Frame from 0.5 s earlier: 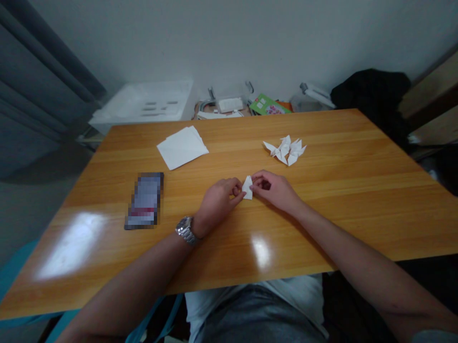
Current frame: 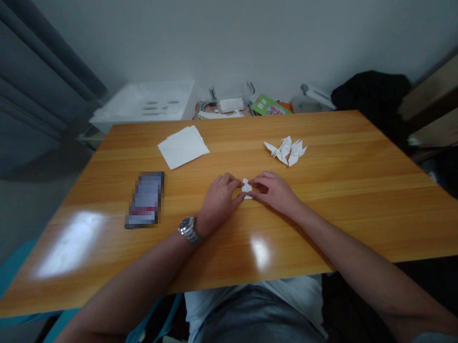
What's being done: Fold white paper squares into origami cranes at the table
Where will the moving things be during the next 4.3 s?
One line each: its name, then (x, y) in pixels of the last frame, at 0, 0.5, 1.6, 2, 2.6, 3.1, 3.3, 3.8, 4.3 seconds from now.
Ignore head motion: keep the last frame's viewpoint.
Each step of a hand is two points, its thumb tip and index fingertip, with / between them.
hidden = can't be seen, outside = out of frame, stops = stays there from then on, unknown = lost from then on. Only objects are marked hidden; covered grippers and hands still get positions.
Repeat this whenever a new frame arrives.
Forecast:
left hand: (245, 193)/(243, 187) (245, 193)/(246, 185) (244, 194)/(245, 188) (245, 195)/(245, 189) (244, 192)/(244, 193) (247, 197)/(246, 194) (247, 197)/(246, 195) (242, 198)/(247, 196) (242, 197)/(248, 187)
right hand: (247, 192)/(248, 186) (249, 192)/(249, 185) (249, 194)/(252, 190) (250, 193)/(252, 191) (250, 192)/(252, 193) (251, 193)/(251, 195) (252, 197)/(250, 197) (254, 197)/(250, 198) (255, 195)/(247, 189)

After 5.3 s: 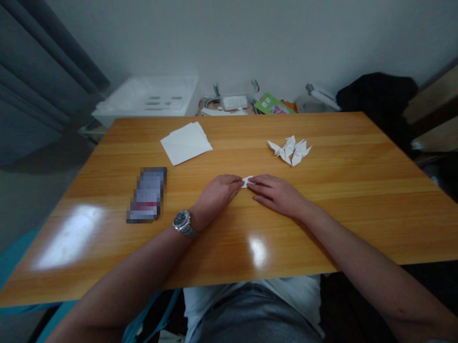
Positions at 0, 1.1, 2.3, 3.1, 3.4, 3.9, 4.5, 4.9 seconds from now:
partly folded white origami paper: (245, 182) (244, 181) (250, 189) stops
left hand: (243, 188)/(244, 185) (241, 195)/(245, 183) (244, 191)/(244, 191) (246, 195)/(250, 188) (249, 197)/(246, 193) (247, 193)/(243, 192) stops
right hand: (254, 197)/(245, 188) (255, 197)/(245, 187) (256, 190)/(252, 189) (256, 185)/(252, 183) (256, 183)/(253, 181) (250, 191)/(252, 184) stops

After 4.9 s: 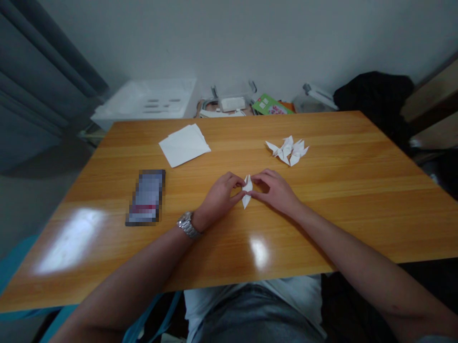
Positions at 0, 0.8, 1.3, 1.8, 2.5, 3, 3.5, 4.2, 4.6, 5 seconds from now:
left hand: (246, 192)/(245, 186) (245, 191)/(242, 190) (245, 190)/(243, 191) (246, 193)/(245, 193) (246, 197)/(247, 196) (241, 197)/(247, 190) (239, 202)/(251, 193) (239, 203)/(251, 192) (241, 203)/(246, 189) (241, 202)/(246, 190)
right hand: (248, 192)/(250, 182) (249, 191)/(251, 190) (251, 192)/(251, 191) (251, 191)/(252, 192) (255, 197)/(250, 198) (258, 195)/(248, 190) stops

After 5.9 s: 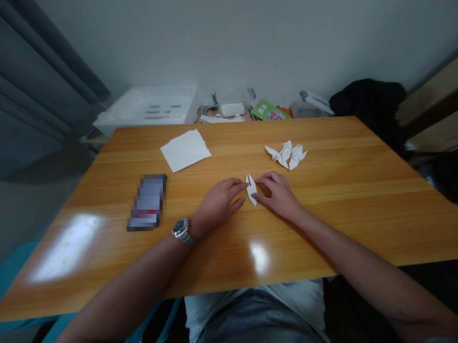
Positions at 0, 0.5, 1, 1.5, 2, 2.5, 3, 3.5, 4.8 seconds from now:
partly folded white origami paper: (252, 190) (250, 191) (250, 195) (252, 196) (253, 197) (254, 200) (255, 200) (256, 198) (259, 196)
left hand: (244, 199)/(248, 186) (243, 189)/(242, 178) (244, 188)/(241, 186) (241, 185)/(240, 185) (242, 191)/(237, 186) (242, 193)/(242, 188) (242, 195)/(242, 192) (244, 193)/(244, 189) (246, 192)/(243, 191)
right hand: (253, 194)/(255, 183) (252, 194)/(253, 188) (245, 196)/(249, 195) (246, 196)/(244, 197) (245, 195)/(247, 199) (246, 197)/(246, 198) (246, 196)/(248, 200) (248, 195)/(248, 197) (250, 191)/(250, 191)

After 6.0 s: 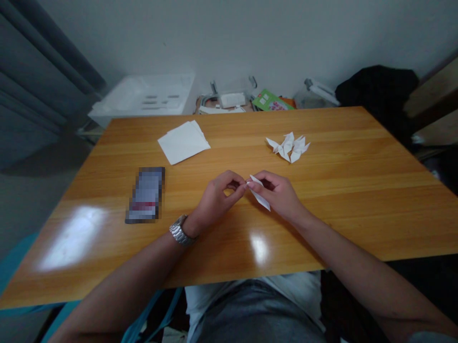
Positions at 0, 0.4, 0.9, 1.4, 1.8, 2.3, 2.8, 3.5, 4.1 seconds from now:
partly folded white origami paper: (259, 192) (259, 192) (262, 189) (257, 192) (252, 190) (249, 185) (247, 184) (246, 184) (246, 180)
left hand: (247, 187)/(244, 187) (248, 187)/(244, 188) (248, 186)/(244, 185) (246, 184)/(242, 185) (241, 180)/(238, 182) (240, 178)/(237, 180) stops

